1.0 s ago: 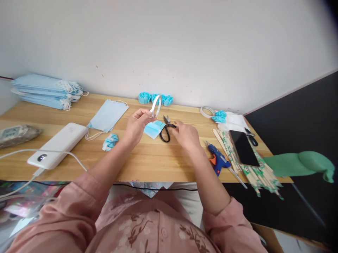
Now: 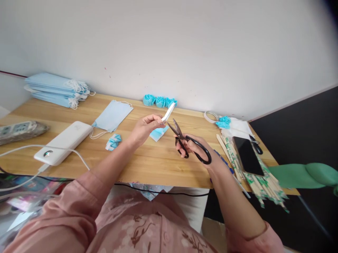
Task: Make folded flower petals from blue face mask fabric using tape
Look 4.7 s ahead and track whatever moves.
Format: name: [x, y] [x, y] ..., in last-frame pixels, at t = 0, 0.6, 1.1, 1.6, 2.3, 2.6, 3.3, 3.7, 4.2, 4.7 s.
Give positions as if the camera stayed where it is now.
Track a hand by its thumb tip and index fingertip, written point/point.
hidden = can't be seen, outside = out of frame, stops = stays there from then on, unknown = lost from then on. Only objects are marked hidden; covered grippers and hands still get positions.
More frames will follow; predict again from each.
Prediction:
thin white tape roll: [168, 113] [181, 122] [180, 121] [181, 121] [181, 120] [181, 119] [179, 119] [170, 114] [171, 117] [176, 119]
black-handled scissors: [186, 141] [186, 138] [186, 137] [185, 138] [184, 138] [183, 138] [184, 139] [177, 167] [188, 145] [188, 142]
left hand: [164, 121]/[160, 124] [172, 131]/[168, 135] [171, 131]/[168, 134] [171, 129]/[169, 133] [170, 128]/[170, 131] [170, 127]/[169, 131] [170, 129]/[168, 129] [167, 123]/[164, 120] [166, 124]/[166, 127] [169, 128]/[169, 129]
right hand: [187, 142]/[176, 142] [190, 138]/[175, 139] [190, 136]/[174, 138] [186, 138]/[174, 136] [184, 137]/[175, 139] [184, 137]/[176, 140] [183, 139]/[172, 136] [175, 180]/[161, 159] [186, 145]/[176, 143] [186, 141]/[175, 141]

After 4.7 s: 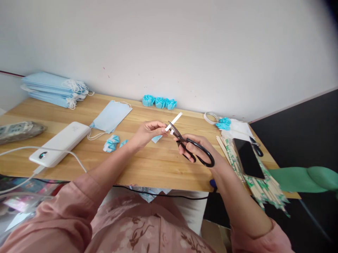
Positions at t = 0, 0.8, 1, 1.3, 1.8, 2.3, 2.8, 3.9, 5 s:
black-handled scissors: [187, 144] [185, 144] [185, 144] [169, 171] [193, 151] [189, 147] [188, 144] [189, 146] [193, 157]
right hand: [185, 144]/[173, 142] [181, 143]/[172, 142] [181, 142]/[172, 142] [163, 179]/[158, 167] [191, 157]/[178, 151] [186, 148]/[175, 148] [184, 143]/[175, 146] [187, 140]/[173, 145] [191, 162]/[177, 156]

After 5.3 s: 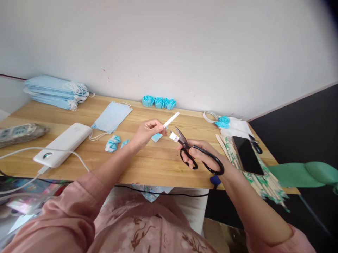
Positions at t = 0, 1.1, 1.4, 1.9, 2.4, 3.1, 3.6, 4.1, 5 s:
thin white tape roll: [171, 119] [171, 120] [170, 121] [171, 120] [170, 118] [169, 117] [172, 117] [177, 124] [194, 135]
black-handled scissors: [192, 150] [190, 146] [188, 145] [183, 143] [180, 143] [180, 142] [184, 143] [207, 155] [199, 165]
left hand: [164, 126]/[162, 133] [163, 124]/[161, 129] [164, 125]/[161, 129] [163, 125]/[160, 129] [162, 125]/[160, 127] [162, 123]/[160, 126] [164, 125]/[162, 127] [170, 130]/[168, 130] [172, 128]/[176, 121]
right hand: [189, 148]/[179, 151] [186, 145]/[177, 149] [183, 144]/[175, 148] [180, 141]/[170, 145] [176, 141]/[166, 143] [175, 141]/[166, 143] [176, 143]/[168, 145] [204, 157]/[198, 145] [202, 161]/[193, 161]

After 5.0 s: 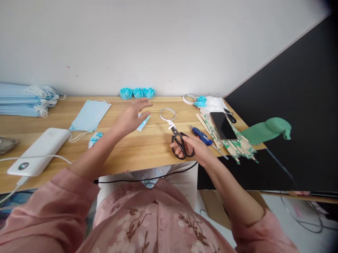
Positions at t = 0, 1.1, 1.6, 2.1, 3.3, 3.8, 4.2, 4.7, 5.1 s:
black-handled scissors: [179, 140] [160, 139] stops
small blue mask fabric square: [144, 122] [144, 122] [135, 115] [134, 112] [137, 112] [137, 112] [139, 115] [138, 111] [136, 110]
left hand: [150, 113]/[153, 106] [125, 110]/[130, 105] [125, 106]/[128, 104] [131, 105]/[138, 110] [139, 113]/[139, 105] [141, 114]/[136, 103] [137, 119]/[134, 100] [139, 111]/[142, 114] [135, 108]/[137, 113]
right hand: [181, 136]/[175, 139] [164, 118]/[164, 119] [141, 112]/[143, 114] [144, 114]/[141, 115] [145, 114]/[145, 115] [145, 114]/[146, 111] [142, 118]/[142, 105] stops

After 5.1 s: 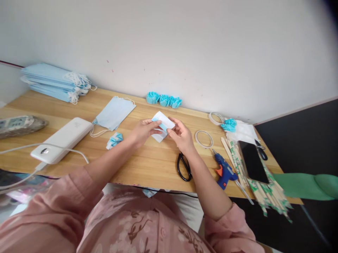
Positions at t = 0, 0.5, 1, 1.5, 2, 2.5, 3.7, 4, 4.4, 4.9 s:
small blue mask fabric square: [163, 122] [160, 121] [162, 123] [164, 125] [164, 125] [165, 123] [169, 129] [171, 131] [170, 130] [163, 123]
left hand: [164, 122]/[163, 126] [162, 121]/[160, 125] [165, 127]/[164, 128] [168, 129]/[166, 130] [169, 129]/[167, 130] [165, 128]/[164, 121] [166, 129]/[165, 134] [167, 131]/[165, 136] [166, 131]/[164, 136] [162, 121]/[163, 124]
right hand: [168, 130]/[169, 119] [168, 132]/[163, 127] [167, 131]/[165, 131] [169, 129]/[169, 130] [170, 129]/[170, 129] [167, 132]/[172, 116] [170, 129]/[170, 128] [168, 131]/[168, 131] [172, 128]/[172, 129] [176, 130]/[177, 120]

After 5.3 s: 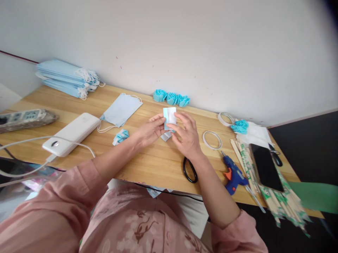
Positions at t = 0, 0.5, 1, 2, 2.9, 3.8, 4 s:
small blue mask fabric square: [170, 117] [169, 122] [167, 120] [170, 121] [169, 121] [178, 124] [178, 126]
left hand: [168, 118]/[169, 116] [169, 120]/[170, 120] [168, 117]/[167, 116] [175, 125]/[174, 118] [173, 126]/[171, 114] [175, 127]/[171, 130] [175, 128]/[172, 132]
right hand: [174, 131]/[166, 125] [173, 130]/[166, 130] [173, 131]/[167, 126] [177, 127]/[177, 129] [175, 128]/[177, 116] [173, 130]/[174, 122] [178, 126]/[178, 123]

